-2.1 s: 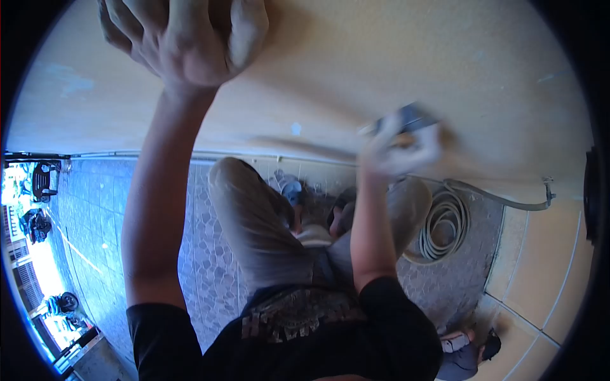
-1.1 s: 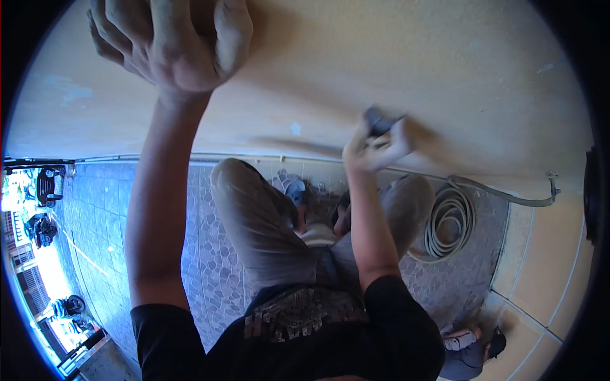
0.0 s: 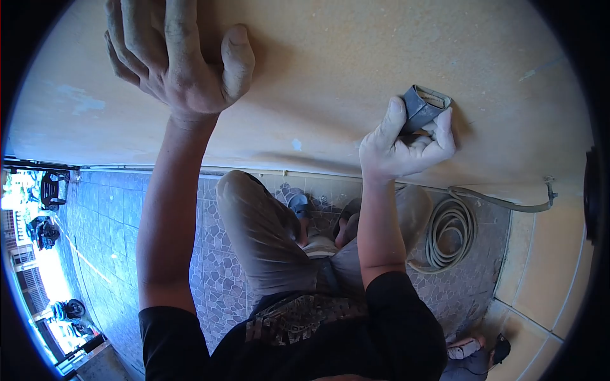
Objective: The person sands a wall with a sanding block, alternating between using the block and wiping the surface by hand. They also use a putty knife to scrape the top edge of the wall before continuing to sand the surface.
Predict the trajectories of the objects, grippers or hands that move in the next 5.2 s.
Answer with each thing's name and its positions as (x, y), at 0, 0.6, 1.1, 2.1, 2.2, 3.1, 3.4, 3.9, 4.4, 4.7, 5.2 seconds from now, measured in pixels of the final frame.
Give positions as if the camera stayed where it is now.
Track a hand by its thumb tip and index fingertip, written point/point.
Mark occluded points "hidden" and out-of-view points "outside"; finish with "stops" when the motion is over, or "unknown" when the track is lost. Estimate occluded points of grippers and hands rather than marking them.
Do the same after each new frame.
sanding block wrapped in dark sandpaper: (421, 110) (374, 140) (378, 140) (382, 132) (349, 153) (403, 167) (398, 165) (394, 164) (386, 163) (388, 166) (461, 102)
left hand: (231, 28)/outside (211, 27)/outside (232, 28)/outside (237, 32)/outside (238, 33)/outside (281, 78)/(239, 32) (375, 133)/(420, 124) unknown
right hand: (381, 105)/(430, 113) (358, 126)/(392, 133) (362, 126)/(395, 134) (356, 118)/(402, 125) (335, 145)/(362, 147) (390, 162)/(416, 160) (393, 160)/(409, 158) (387, 159)/(406, 158) (385, 158)/(400, 157) (384, 160)/(403, 159) (438, 80)/(493, 87)

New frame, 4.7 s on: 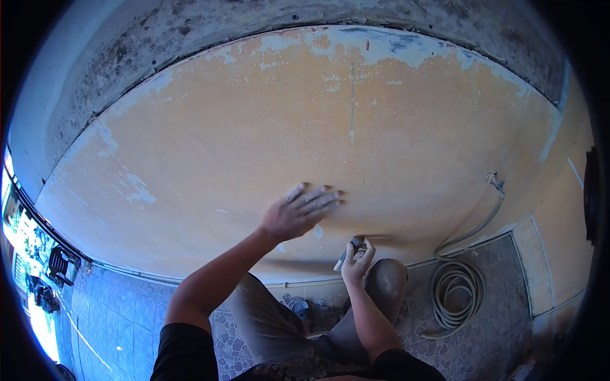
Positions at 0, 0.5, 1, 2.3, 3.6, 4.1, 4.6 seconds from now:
sanding block wrapped in dark sandpaper: (354, 249) (345, 175) (338, 200) (307, 146) (317, 86) (327, 133) (330, 189)
left hand: (318, 221)/(337, 203) (231, 149)/(206, 111) (175, 96)/(150, 74) (173, 83)/(156, 73) stops
right hand: (348, 244)/(364, 239) (332, 170)/(356, 155) (327, 198)/(352, 186) (296, 141)/(315, 123) (296, 92)/(324, 63) (311, 130)/(333, 107) (319, 183)/(338, 167)

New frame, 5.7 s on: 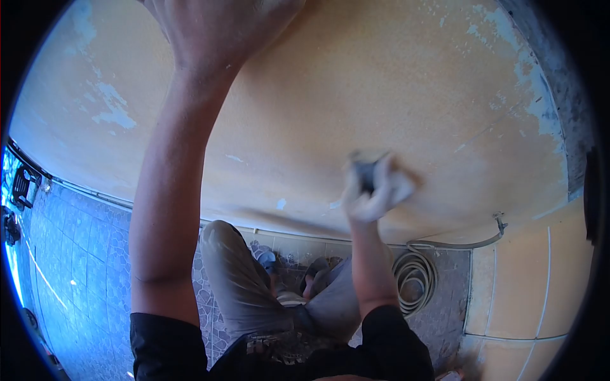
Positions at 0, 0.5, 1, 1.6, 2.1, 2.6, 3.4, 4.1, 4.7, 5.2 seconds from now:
sanding block wrapped in dark sandpaper: (367, 174) (304, 195) (312, 209) (329, 211) (341, 246) (356, 265) (340, 39) (361, 118) (373, 117) (375, 57)
right hand: (345, 170)/(373, 160) (307, 190)/(323, 180) (314, 203)/(316, 199) (327, 211)/(339, 206) (353, 233)/(358, 223) (374, 245)/(352, 242) (566, 144)/(570, 123) (534, 65)/(534, 67) (535, 73)/(536, 70) (528, 72)/(536, 70)

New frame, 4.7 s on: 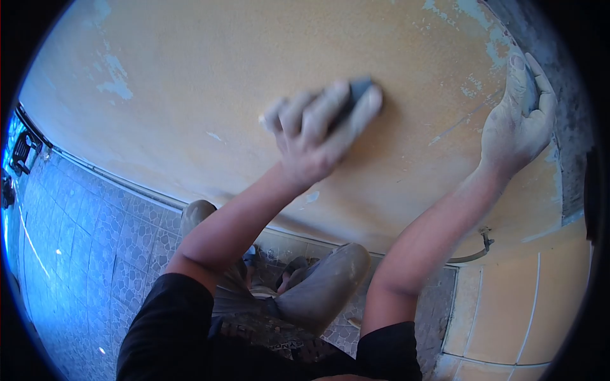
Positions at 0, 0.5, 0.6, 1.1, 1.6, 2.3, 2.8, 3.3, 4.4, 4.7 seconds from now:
sanding block wrapped in dark sandpaper: (343, 103) (338, 41) (341, 118) (350, 99) (379, 148) (326, 107) (332, 41) (293, 53) (274, 45) (289, 187)
left hand: (339, 131)/(365, 111) (348, 80)/(374, 50) (334, 135)/(361, 125) (344, 142)/(375, 118) (372, 175)/(405, 161) (325, 124)/(347, 111) (338, 84)/(367, 61) (311, 92)/(311, 63) (304, 55)/(312, 20) (304, 194)/(314, 192)
right hand: (515, 56)/(521, 60) (507, 56)/(521, 59) (507, 57)/(518, 59) (510, 52)/(523, 61) (512, 54)/(523, 57) (497, 53)/(521, 62) (506, 56)/(522, 61) stops

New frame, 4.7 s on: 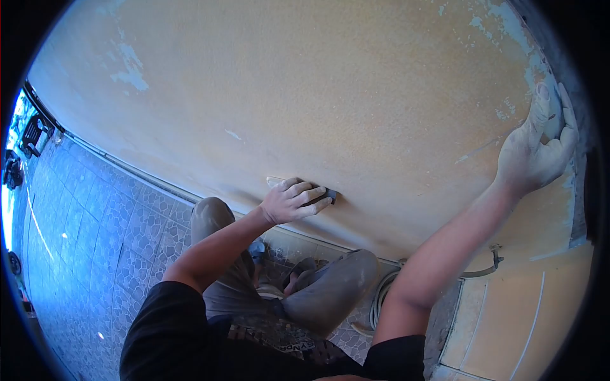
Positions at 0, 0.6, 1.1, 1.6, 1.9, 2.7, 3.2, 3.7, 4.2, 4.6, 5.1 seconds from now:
sanding block wrapped in dark sandpaper: (307, 191) (299, 172) (268, 170) (285, 137) (294, 16) (355, 132) (380, 106) (405, 115) (359, 72) (334, 78) (311, 166)
left hand: (322, 200)/(332, 198) (309, 172)/(322, 172) (278, 168)/(280, 169) (295, 135)/(300, 126) (302, 52)/(308, 19) (352, 149)/(378, 139) (373, 134)/(401, 125) (390, 152)/(423, 135) (359, 129)/(392, 113) (329, 111)/(355, 103) (312, 175)/(332, 176)

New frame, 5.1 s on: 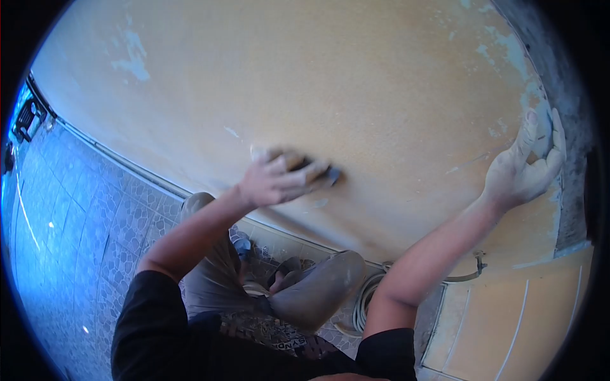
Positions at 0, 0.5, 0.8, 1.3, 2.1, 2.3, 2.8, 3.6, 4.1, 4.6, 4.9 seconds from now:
sanding block wrapped in dark sandpaper: (307, 168) (303, 188) (295, 75) (234, 13) (300, 205) (297, 229) (258, 246) (274, 252) (312, 210) (318, 210) (307, 213)
left hand: (307, 176)/(327, 178) (303, 195)/(321, 193) (307, 109)/(316, 92) (271, 58)/(269, 28) (299, 219)/(318, 213) (297, 236)/(306, 222) (251, 234)/(264, 222) (254, 224)/(252, 187) (314, 122)/(323, 90) (315, 132)/(326, 108) (312, 138)/(323, 113)
right hand: (534, 110)/(547, 112) (534, 107)/(548, 112) (535, 106)/(548, 115) (536, 113)/(548, 114) (527, 107)/(544, 113) (504, 129)/(530, 131) (274, 247)/(264, 243) (286, 242)/(275, 236) (311, 209)/(314, 204) (319, 207)/(319, 203) (312, 208)/(312, 206)

